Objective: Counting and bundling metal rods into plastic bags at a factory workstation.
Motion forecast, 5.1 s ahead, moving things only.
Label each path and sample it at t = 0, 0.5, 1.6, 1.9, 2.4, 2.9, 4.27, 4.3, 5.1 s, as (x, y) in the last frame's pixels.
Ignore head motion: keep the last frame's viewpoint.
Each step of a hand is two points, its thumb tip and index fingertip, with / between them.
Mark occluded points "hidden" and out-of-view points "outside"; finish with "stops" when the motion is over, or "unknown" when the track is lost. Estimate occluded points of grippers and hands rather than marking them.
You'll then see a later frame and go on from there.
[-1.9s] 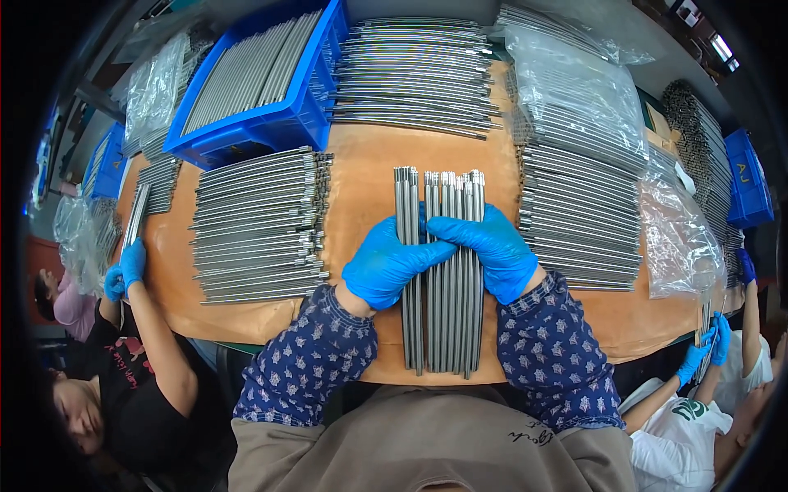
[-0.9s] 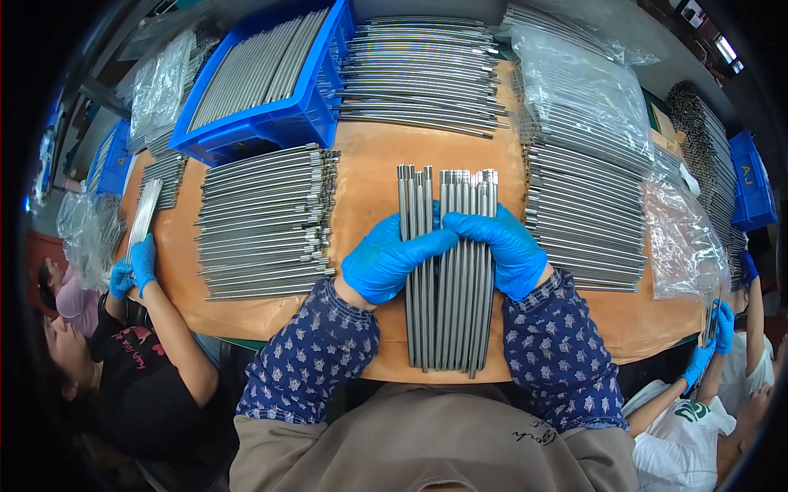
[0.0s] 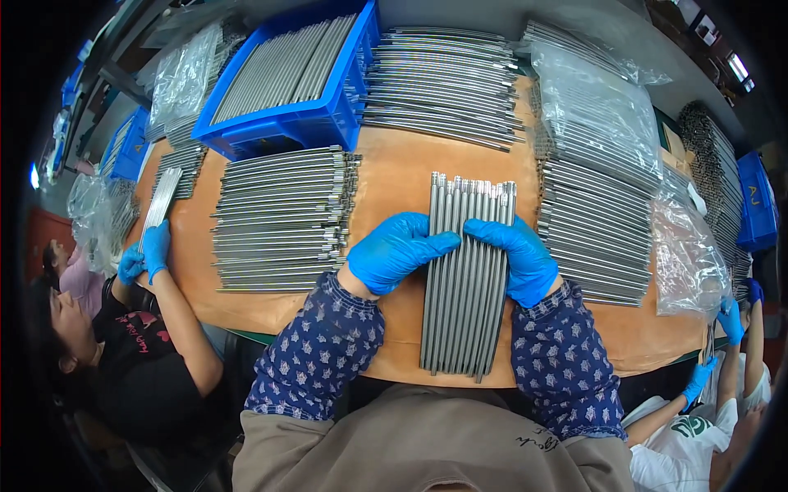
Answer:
bundle of metal rods: (467, 276) (472, 283) (501, 276) (493, 275) (494, 278) (486, 279) (494, 275) (493, 276) (500, 273)
left hand: (454, 241)/(459, 239) (487, 250)/(491, 238) (511, 296)/(487, 287) (504, 297)/(485, 287) (505, 293)/(484, 284) (500, 302)/(489, 288) (502, 293)/(489, 286) (503, 292)/(487, 288) (509, 294)/(490, 281)
right hand: (475, 226)/(464, 213) (472, 223)/(449, 211) (502, 201)/(510, 213) (492, 203)/(495, 208) (493, 199)/(499, 209) (486, 209)/(489, 214) (491, 203)/(492, 206) (492, 204)/(493, 206) (498, 199)/(503, 207)

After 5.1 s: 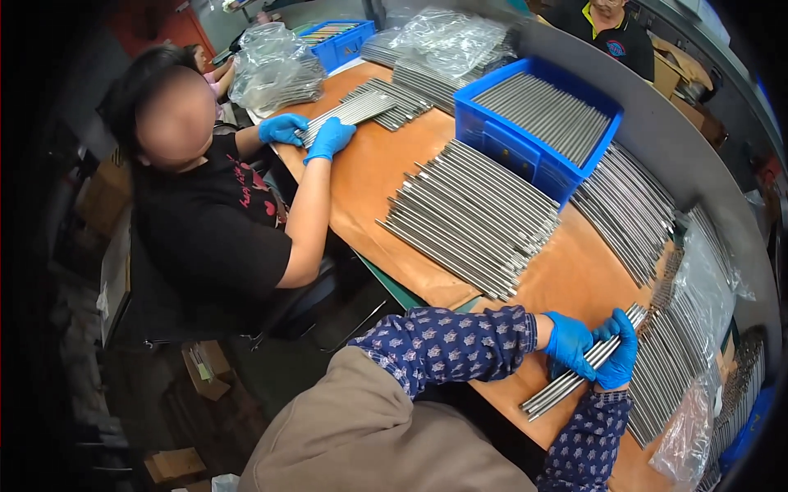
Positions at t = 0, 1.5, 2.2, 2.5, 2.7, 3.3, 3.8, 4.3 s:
bundle of metal rods: (589, 363) (589, 363) (589, 362) (588, 362) (588, 362) (587, 361) (588, 360) (611, 376)
left hand: (589, 380)/(576, 366) (591, 382)/(577, 366) (593, 380)/(576, 366) (591, 381)/(577, 368) (591, 380)/(576, 366) (590, 380)/(574, 368) (590, 378)/(574, 365) (591, 418)/(611, 395)
right hand: (619, 314)/(619, 321) (619, 314)/(620, 323) (619, 311)/(619, 325) (619, 312)/(619, 322) (619, 312)/(619, 321) (619, 312)/(620, 321) (618, 311)/(620, 318) (645, 343)/(648, 338)

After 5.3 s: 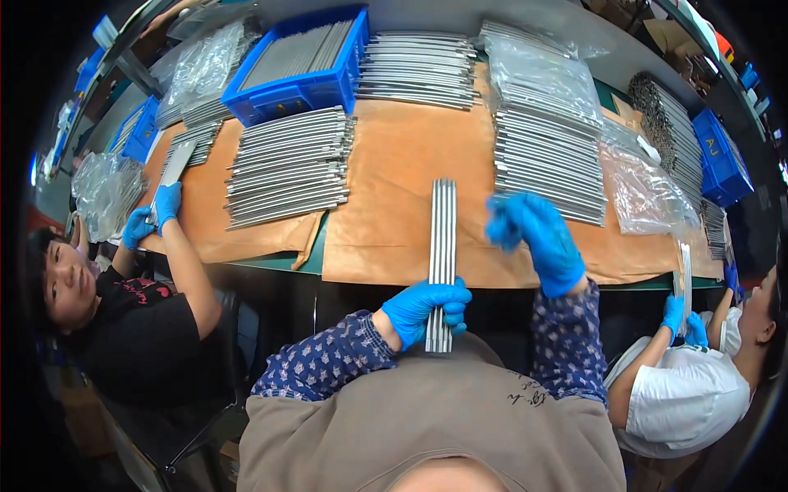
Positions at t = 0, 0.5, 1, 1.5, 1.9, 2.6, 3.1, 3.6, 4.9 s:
bundle of metal rods: (442, 264) (446, 269) (453, 272) (454, 269) (447, 265) (454, 269) (459, 264) (454, 267) (433, 263)
left hand: (467, 292)/(457, 294) (464, 298)/(482, 285) (456, 298)/(478, 285) (457, 300)/(477, 282) (454, 299)/(472, 281) (447, 295)/(463, 283) (417, 281)/(441, 276) (389, 281)/(422, 279) (457, 288)/(471, 280)
right hand: (517, 204)/(501, 198) (463, 331)/(452, 326) (480, 325)/(456, 323) (466, 336)/(450, 318) (459, 321)/(445, 309) (510, 306)/(459, 296) (504, 315)/(457, 306) (501, 327)/(457, 308) (452, 332)/(446, 330)

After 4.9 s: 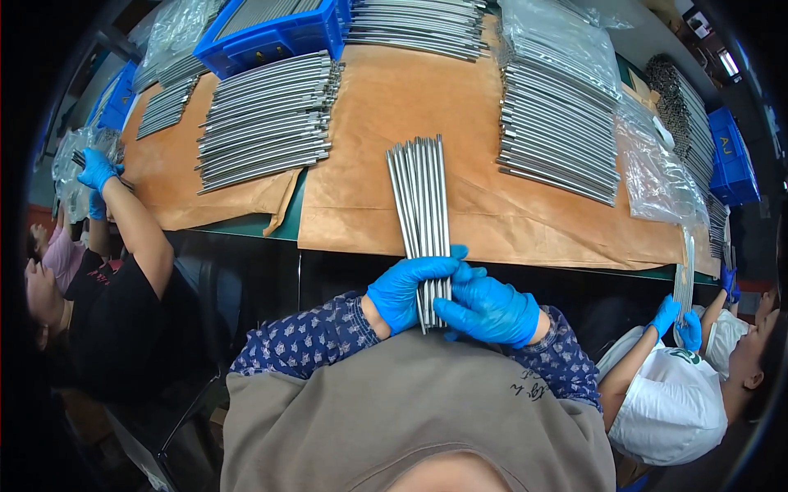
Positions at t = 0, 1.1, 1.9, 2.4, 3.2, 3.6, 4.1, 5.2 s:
bundle of metal rods: (424, 231) (460, 114) (409, 16) (410, 24) hidden hidden hidden hidden
left hand: (450, 262)/(466, 253) (480, 176)/(486, 145) (466, 139)/(468, 117) (463, 141)/(469, 130) (466, 152)/(466, 114) (506, 173)/(520, 129) (506, 177)/(519, 147) (499, 187)/(497, 165)
right hand: (443, 311)/(436, 307) (416, 141)/(410, 117) (412, 34)/(410, 18) (377, 31)/(390, 13) (563, 187)/(569, 141) (561, 187)/(573, 149) (561, 194)/(567, 168) (540, 204)/(537, 171)

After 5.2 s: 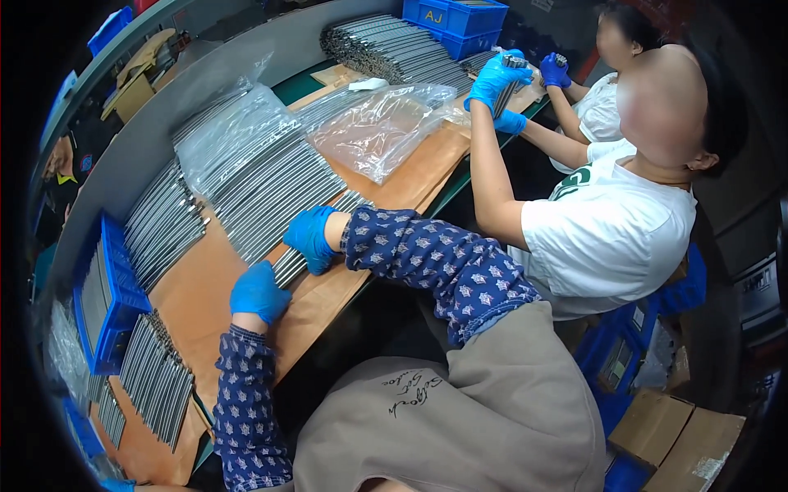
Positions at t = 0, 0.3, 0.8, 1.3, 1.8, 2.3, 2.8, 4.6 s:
bundle of metal rods: (308, 248) (305, 252) (274, 233) (279, 232) (239, 195) (182, 340) (195, 324) (180, 406)
left hand: (283, 291)/(270, 278) (280, 290)/(269, 281) (246, 251)/(247, 226) (265, 256)/(250, 221) (193, 284)/(172, 247) (187, 330)/(168, 301) (192, 321)/(177, 311) (163, 388)/(153, 381)
right hand: (319, 266)/(299, 245) (319, 266)/(300, 253) (294, 238)/(286, 227) (301, 230)/(290, 217) (228, 242)/(223, 222) (199, 365)/(166, 331) (217, 364)/(189, 330) (242, 415)/(208, 397)

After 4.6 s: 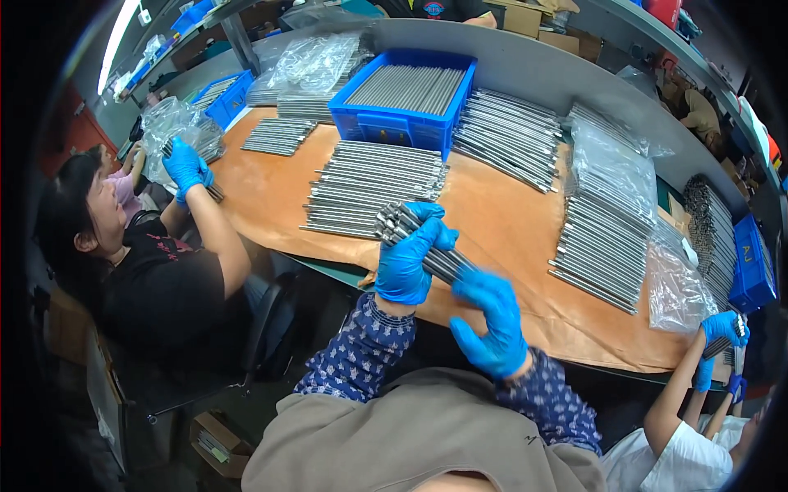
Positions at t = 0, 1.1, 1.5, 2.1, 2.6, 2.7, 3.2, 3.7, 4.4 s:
bundle of metal rods: (428, 250) (547, 267) (541, 267) (509, 242) (509, 244) (510, 244) (512, 246) stops
left hand: (436, 221)/(438, 207) (518, 288)/(524, 251) (540, 301)/(559, 268) (529, 221)/(532, 222) (520, 232)/(526, 230) (520, 231)/(521, 228) (519, 235)/(521, 226) (518, 234)/(520, 225) (524, 240)/(525, 230)
right hand: (455, 322)/(463, 283) (531, 265)/(526, 240) (519, 283)/(511, 257) (530, 205)/(519, 207) (524, 211)/(523, 222) (530, 210)/(527, 219) (530, 215)/(520, 220) (526, 214)/(520, 216) (532, 215)/(526, 213)

